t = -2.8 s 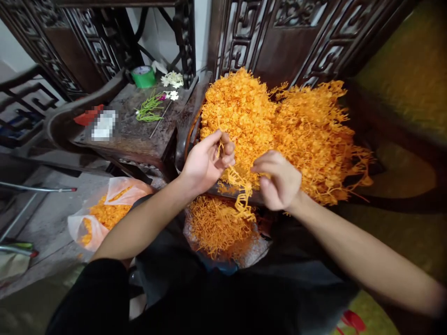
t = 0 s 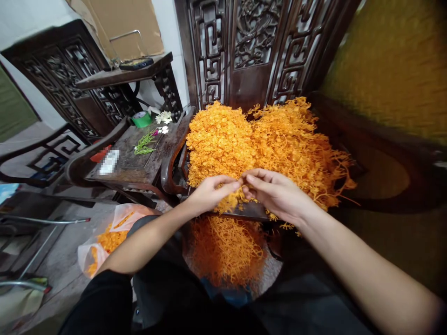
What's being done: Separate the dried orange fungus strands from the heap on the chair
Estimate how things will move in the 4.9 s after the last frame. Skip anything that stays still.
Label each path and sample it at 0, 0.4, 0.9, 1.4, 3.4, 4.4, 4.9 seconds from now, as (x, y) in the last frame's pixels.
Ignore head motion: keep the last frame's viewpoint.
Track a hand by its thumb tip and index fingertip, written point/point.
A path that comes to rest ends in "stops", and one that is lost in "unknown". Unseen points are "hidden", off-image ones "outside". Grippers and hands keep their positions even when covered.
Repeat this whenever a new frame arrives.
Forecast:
branched orange fungus strand: (235, 195) (240, 190) (256, 201) (221, 203) (227, 200) (233, 210) (216, 207)
left hand: (238, 186)/(239, 188) (234, 179)/(241, 177) (243, 193)/(244, 186) (238, 195)/(230, 206) (246, 210)/(219, 219) (250, 227)/(226, 235) (238, 185)/(229, 204)
right hand: (245, 177)/(246, 176) (254, 181)/(252, 172) (245, 175)/(252, 180) (278, 149)/(286, 158) unknown

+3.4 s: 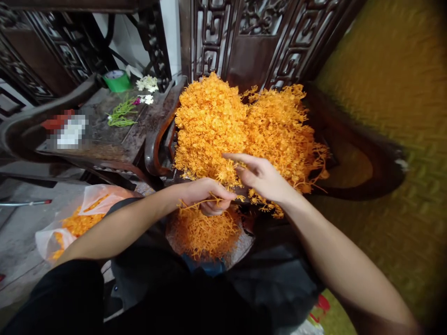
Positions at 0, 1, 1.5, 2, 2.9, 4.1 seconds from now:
branched orange fungus strand: (223, 186) (225, 196) (207, 192) (247, 190) (248, 179) (215, 166)
left hand: (243, 197)/(213, 206) (241, 213)/(216, 221) (234, 171)/(222, 190) (228, 142)/(216, 131) (238, 134)/(246, 166) (222, 169)/(210, 177)

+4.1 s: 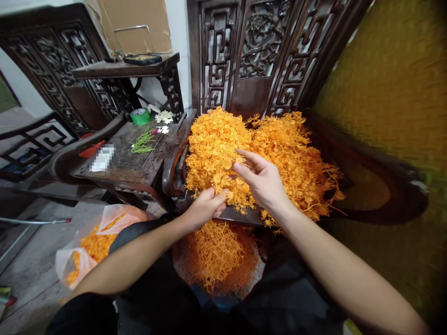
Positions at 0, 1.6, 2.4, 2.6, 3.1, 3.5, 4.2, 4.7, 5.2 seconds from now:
branched orange fungus strand: (226, 187) (219, 188) (213, 183) (217, 184) (224, 177) (223, 185) (229, 194) (233, 184) (225, 186)
left hand: (233, 190)/(221, 197) (223, 191)/(214, 206) (209, 192)/(205, 207) (216, 191)/(213, 206) (215, 182)/(208, 198) (219, 188)/(211, 205) (226, 200)/(221, 203) (224, 197)/(219, 201) (222, 188)/(216, 198)
right hand: (234, 167)/(236, 149) (264, 126)/(269, 146) (234, 160)/(229, 157) (221, 171)/(219, 161) (246, 152)/(246, 150) (256, 153)/(253, 151) (227, 172)/(232, 158) (241, 157)/(247, 165) (261, 141)/(261, 151)

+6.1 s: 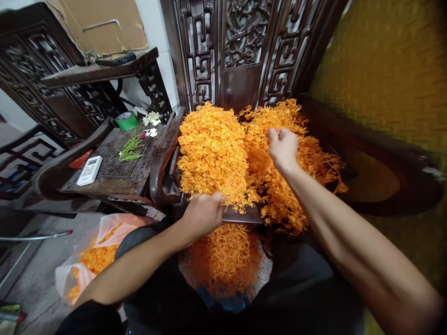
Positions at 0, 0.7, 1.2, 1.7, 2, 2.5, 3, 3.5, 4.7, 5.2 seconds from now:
branched orange fungus strand: (227, 197) (205, 177) (214, 185) (209, 196) (209, 199) (212, 186) (216, 197) (221, 175) (220, 176) (225, 181)
left hand: (221, 196)/(217, 203) (197, 179)/(197, 198) (208, 202)/(202, 219) (205, 209)/(203, 217) (207, 211)/(204, 219) (208, 196)/(203, 207) (212, 200)/(208, 211) (215, 186)/(217, 194) (213, 181)/(217, 188) (221, 194)/(218, 199)
right hand: (261, 132)/(259, 142) (217, 148)/(215, 165) (239, 141)/(241, 146) (214, 166)/(204, 182) (213, 173)/(216, 188) (235, 160)/(231, 159) (224, 199)/(210, 190) (238, 152)/(245, 160) (241, 166)/(236, 161) (224, 182)/(215, 172)

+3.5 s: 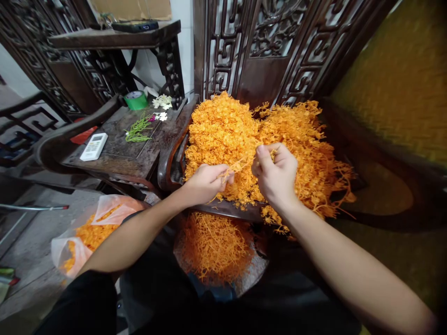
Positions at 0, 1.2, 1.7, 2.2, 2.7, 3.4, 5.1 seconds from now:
branched orange fungus strand: (236, 168) (236, 169) (239, 175) (253, 215) (219, 244) (201, 247) hidden
left hand: (228, 179)/(228, 187) (227, 173)/(228, 181) (234, 187)/(228, 193) (235, 214)/(228, 226) (206, 251)/(200, 247) (188, 248)/(185, 246) unknown
right hand: (260, 146)/(264, 156) (263, 161)/(257, 155) (242, 175)/(230, 165) (265, 151)/(262, 152) (197, 147)/(198, 142) (196, 153)/(185, 138) (331, 189)/(327, 181)

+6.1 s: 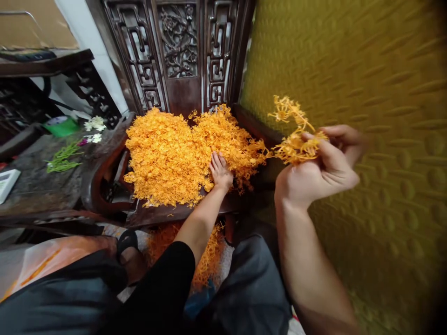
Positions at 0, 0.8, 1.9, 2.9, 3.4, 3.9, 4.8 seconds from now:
branched orange fungus strand: (295, 136) (240, 145) (260, 155) (260, 151) (303, 135) (165, 169) (143, 198)
left hand: (229, 168)/(219, 152) (240, 149)/(239, 142) unknown
right hand: (314, 137)/(320, 109) (245, 158)/(245, 141) (259, 162)/(265, 163) (275, 145)/(271, 138) (312, 137)/(303, 115) (181, 176)/(162, 169) (170, 139)/(180, 145)

